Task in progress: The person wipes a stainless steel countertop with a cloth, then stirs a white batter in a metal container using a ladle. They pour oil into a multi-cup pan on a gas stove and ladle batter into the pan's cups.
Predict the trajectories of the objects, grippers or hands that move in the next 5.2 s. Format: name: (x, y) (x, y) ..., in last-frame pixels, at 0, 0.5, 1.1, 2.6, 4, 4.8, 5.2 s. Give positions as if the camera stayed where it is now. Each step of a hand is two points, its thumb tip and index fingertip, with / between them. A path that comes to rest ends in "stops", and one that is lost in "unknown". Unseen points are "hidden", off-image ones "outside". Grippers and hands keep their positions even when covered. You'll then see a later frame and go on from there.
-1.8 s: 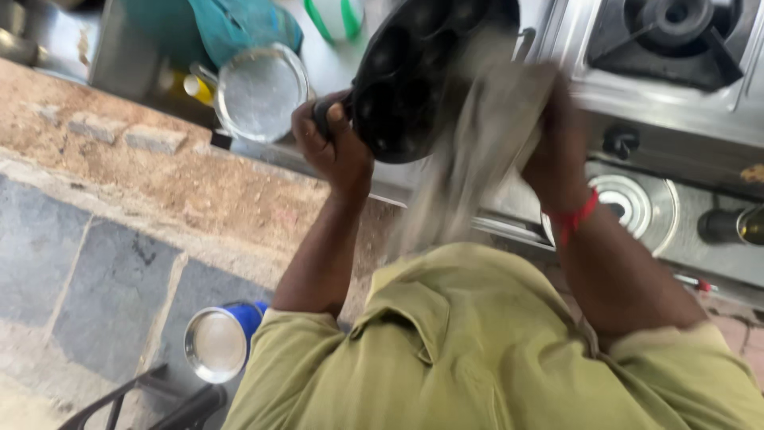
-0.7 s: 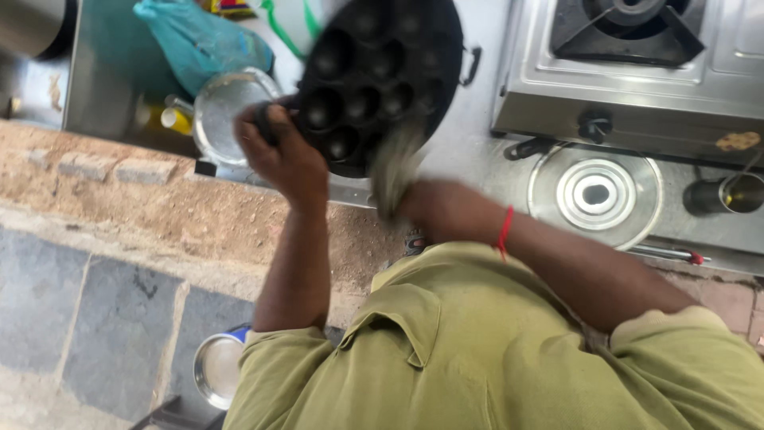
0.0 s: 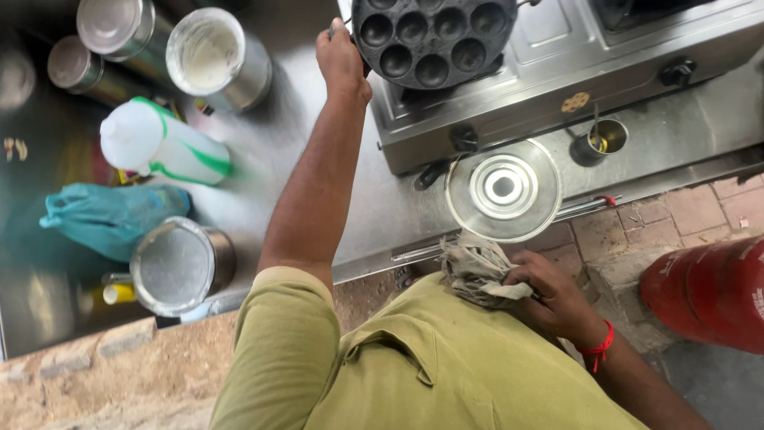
black multi-cup pan: (432, 26) (429, 27) (442, 57) hidden hidden hidden hidden
grey cloth: (480, 270) (505, 274) (510, 265) (520, 270) (363, 111) (349, 163) (351, 195)
left hand: (334, 24)/(345, 28) (344, 27)/(351, 34) (341, 96)/(342, 102) (413, 299)/(409, 288) (293, 356)/(288, 333) (290, 340)/(290, 326) (293, 329)/(293, 316)
right hand: (511, 300)/(509, 284) (533, 304)/(534, 290) (535, 282)/(537, 269) (555, 284)/(554, 264) (365, 103)/(360, 95) (358, 180)/(354, 182) (352, 197)/(351, 195)

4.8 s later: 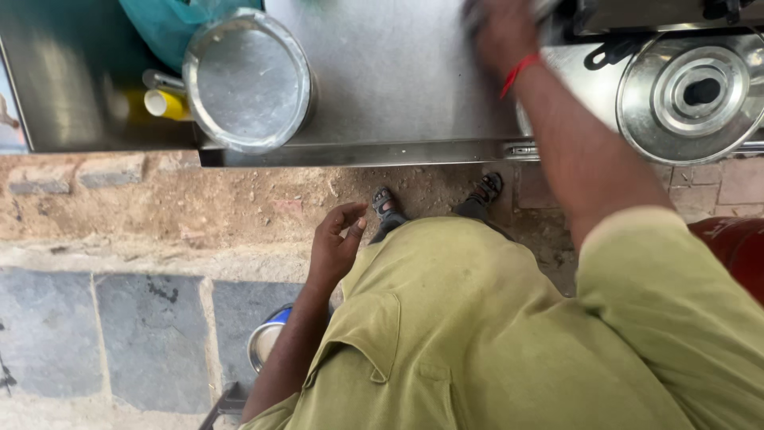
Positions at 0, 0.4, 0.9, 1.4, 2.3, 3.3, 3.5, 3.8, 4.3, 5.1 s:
grey cloth: (475, 19) (486, 58) (461, 114) (490, 79) (366, 124) (370, 117) stops
round steel lid with black knob: (700, 93) (700, 93) (700, 93) (700, 93) (659, 112) (467, 12) outside outside (673, 116) (670, 75)
left hand: (364, 222)/(362, 207) (370, 210)/(369, 197) (376, 202)/(375, 188) (395, 186)/(385, 155) (357, 138)/(341, 103) (364, 132)/(346, 97) (365, 133)/(347, 99) (363, 130)/(344, 97) (362, 129)/(345, 98) (360, 135)/(341, 103)
right hand: (477, 47)/(470, 50) (483, 62)/(483, 59) (456, 144)/(447, 142) (461, 129)/(449, 118) (644, 116)/(655, 103) (451, 28)/(453, 6) (457, 11)/outside outside (638, 134)/(646, 118) outside

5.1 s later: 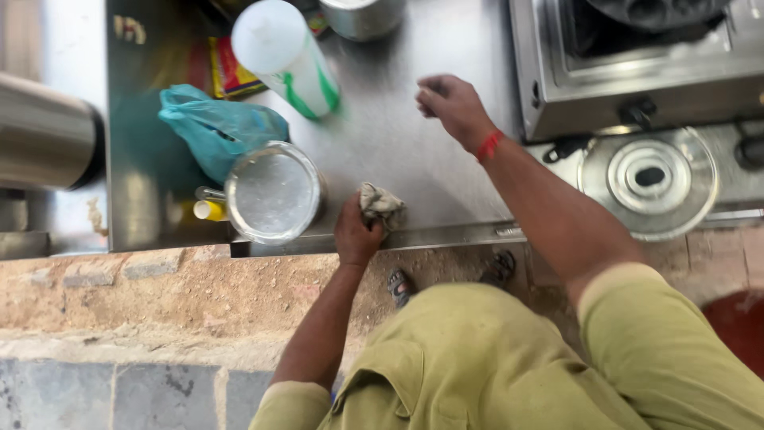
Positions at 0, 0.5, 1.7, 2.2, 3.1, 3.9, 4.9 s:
grey cloth: (381, 204) (357, 205) (354, 198) stops
steel container of white batter: (363, 16) outside (431, 120) (439, 137) (437, 138) (448, 144) (432, 139)
steel ladle: hidden outside (455, 146) (494, 136) (492, 167) (483, 176) (496, 156)
left hand: (377, 217)/(361, 192) (360, 223)/(344, 193) (414, 163)/(414, 161) (414, 176)/(413, 171) (409, 178)/(410, 171) (421, 181)/(421, 174) (403, 174)/(404, 167)
right hand: (423, 91)/(422, 83) outside (464, 157)/(467, 150) (511, 137)/(508, 135) (540, 212)/(533, 209) (509, 198)/(482, 193) (556, 170)/(548, 166)

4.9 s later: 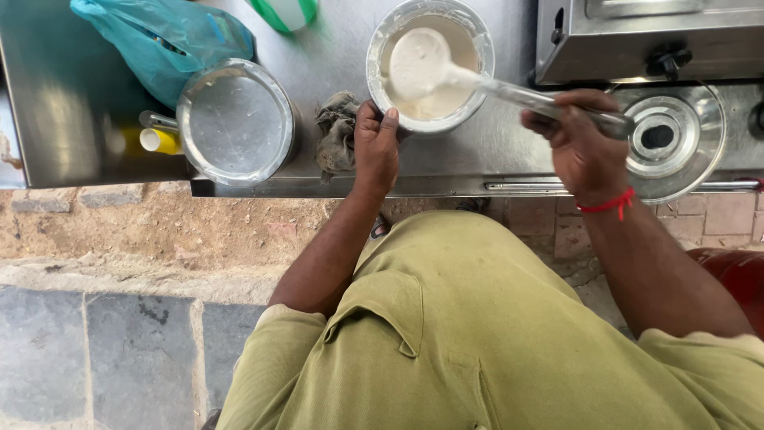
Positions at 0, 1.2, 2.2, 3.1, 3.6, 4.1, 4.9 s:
steel ladle: (501, 88) (488, 93) (474, 87) (527, 95) (459, 95) (492, 88) (486, 102)
right hand: (569, 106)/(561, 101) (540, 83)/(529, 79) (497, 120)/(489, 113) (582, 151)/(572, 148) (500, 131)/(478, 118) (541, 77)/(527, 78) (520, 143)/(504, 138)

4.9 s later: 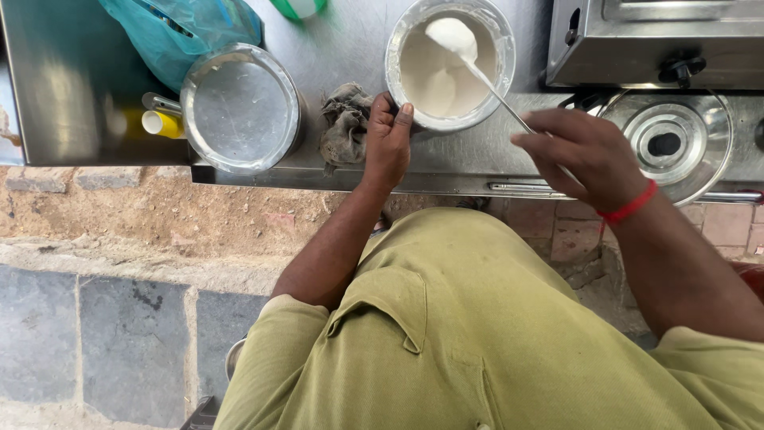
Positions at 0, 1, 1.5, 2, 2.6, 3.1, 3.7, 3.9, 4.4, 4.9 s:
steel ladle: (501, 100) (480, 86) (499, 98) (564, 91) (494, 93) (480, 110) (508, 97) (507, 99) (522, 112) (500, 103)
left hand: (408, 106)/(411, 96) (417, 113)/(417, 106) (412, 118)/(412, 108) (403, 111)/(406, 102) (416, 114)/(417, 102) (424, 113)/(425, 105) (416, 117)/(415, 107) (408, 112)/(409, 103) (407, 109)/(409, 102) (414, 114)/(415, 105)
right hand: (533, 144)/(517, 138) (500, 123)/(495, 110) (550, 96)/(544, 90) (607, 161)/(601, 157) (496, 108)/(489, 103) (510, 140)/(491, 129) (541, 92)/(533, 89) (568, 114)/(563, 110) (561, 171)/(553, 169) (531, 100)/(522, 97)

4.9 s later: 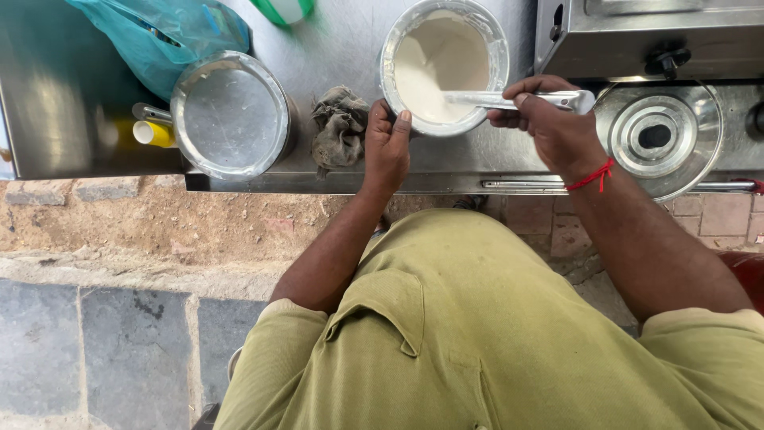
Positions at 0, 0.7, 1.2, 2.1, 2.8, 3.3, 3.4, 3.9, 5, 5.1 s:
steel ladle: (492, 100) (548, 102) (470, 86) (553, 83) (482, 82) (497, 92) (508, 88) (505, 107) (509, 97) (525, 90)
right hand: (523, 97)/(514, 93) (596, 165)/(591, 164) (505, 127)/(494, 118) (621, 136)/(612, 140) (514, 115)/(501, 109) (559, 94)/(550, 91) (581, 103)/(572, 102) (556, 172)/(543, 166) (578, 121)/(569, 117) (597, 132)/(590, 130)

